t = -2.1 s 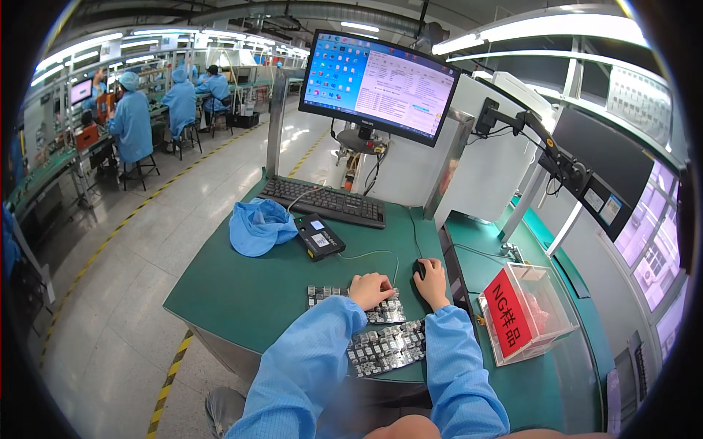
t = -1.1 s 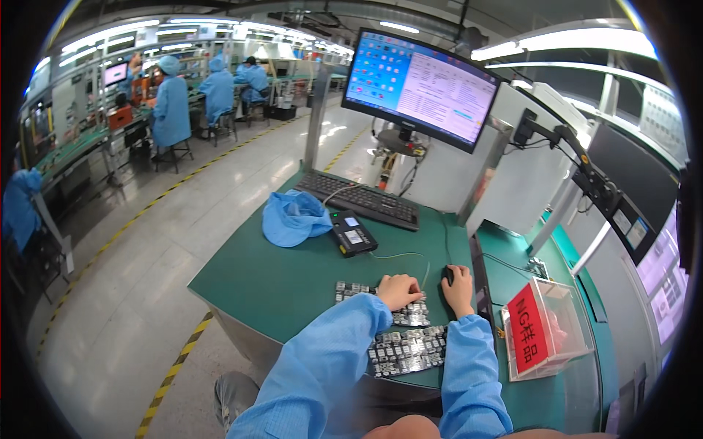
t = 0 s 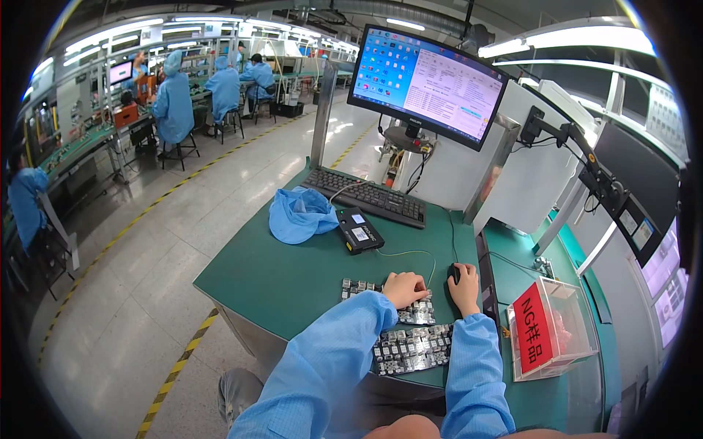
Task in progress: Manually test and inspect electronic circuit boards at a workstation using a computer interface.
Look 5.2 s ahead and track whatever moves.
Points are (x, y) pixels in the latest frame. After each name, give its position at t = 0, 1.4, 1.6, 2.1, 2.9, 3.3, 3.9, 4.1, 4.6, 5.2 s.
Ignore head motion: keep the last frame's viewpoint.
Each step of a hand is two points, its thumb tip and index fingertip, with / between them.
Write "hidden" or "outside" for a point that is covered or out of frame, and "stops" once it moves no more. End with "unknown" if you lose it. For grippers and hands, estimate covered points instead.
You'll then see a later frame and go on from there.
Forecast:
circuit board panel: (406, 311) (406, 311) (406, 311) (406, 311) (406, 311) (406, 311) (406, 311) (405, 308) (404, 282) (377, 254)
test probe with green wire: (433, 259) (433, 259) (432, 259) (433, 259) (433, 259) (431, 260) (432, 263) (427, 250) (421, 240) (395, 210)
left hand: (426, 294)/(420, 292) (427, 295)/(419, 292) (427, 295)/(419, 292) (427, 295)/(420, 292) (426, 295)/(419, 290) (424, 294)/(419, 291) (425, 294)/(418, 292) (422, 281)/(415, 280) (395, 257)/(387, 255) (377, 221)/(379, 234)
right hand: (452, 278)/(457, 265) (452, 278)/(457, 266) (452, 278)/(457, 265) (452, 278)/(457, 265) (451, 278)/(456, 265) (455, 274)/(462, 261) (426, 298)/(432, 286) (431, 289)/(433, 278) (444, 277)/(442, 257) (375, 299)/(393, 254)

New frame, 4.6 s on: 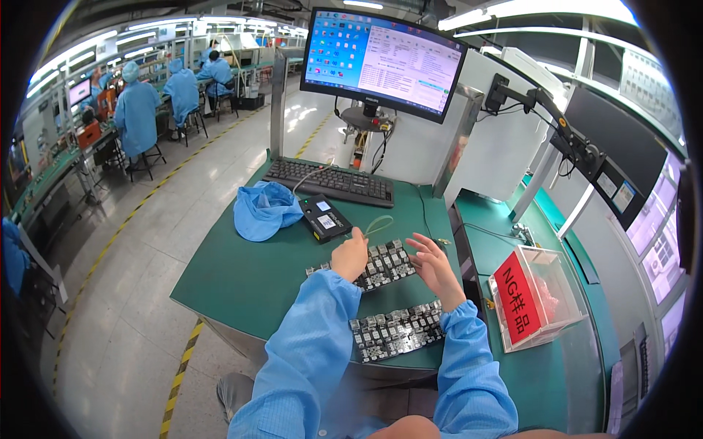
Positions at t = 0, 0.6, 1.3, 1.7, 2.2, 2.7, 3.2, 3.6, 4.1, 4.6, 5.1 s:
circuit board panel: (376, 267) (342, 242) (575, 278) (597, 362) (579, 368) (583, 358) stops
circuit board panel: (398, 331) (398, 331) (398, 331) (398, 331) (398, 331) (398, 331) (398, 331) (398, 331) (364, 300) (356, 288) (357, 288)
test probe with green wire: (390, 219) (358, 193) (385, 252) (374, 255) (372, 257) (366, 251) (369, 254) (390, 253) (386, 254) (356, 237) (359, 247)
left hand: (365, 240)/(357, 238) (340, 206)/(345, 220) (388, 287)/(384, 285) (373, 297)/(368, 291) (356, 299)/(355, 294) (338, 284)/(337, 281) (343, 287)/(339, 288) (361, 284)/(359, 281) (352, 276)/(349, 272) (333, 267)/(327, 266) (329, 274)/(324, 274)
right hand: (418, 256)/(414, 235) (349, 287)/(361, 238) (562, 320)/(601, 295) (582, 379)/(598, 374) (570, 382)/(575, 378) (575, 369)/(579, 367) (580, 364)/(581, 365) (597, 345)/(602, 342) (374, 314)/(382, 278) (402, 266)/(403, 264) (410, 264)/(411, 265)

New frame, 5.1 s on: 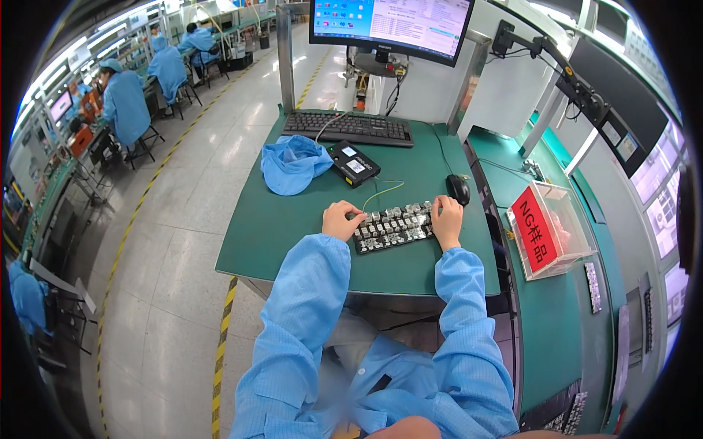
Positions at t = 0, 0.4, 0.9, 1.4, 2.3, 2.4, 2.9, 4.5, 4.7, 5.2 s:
right hand: (437, 200)/(437, 201) (436, 203)/(436, 203) (440, 200)/(439, 195) (447, 186)/(453, 175) (448, 182)/(456, 169) (446, 181)/(455, 168) (457, 214)/(461, 196) (476, 202)/(478, 195) (467, 190)/(469, 185) (446, 190)/(450, 178)

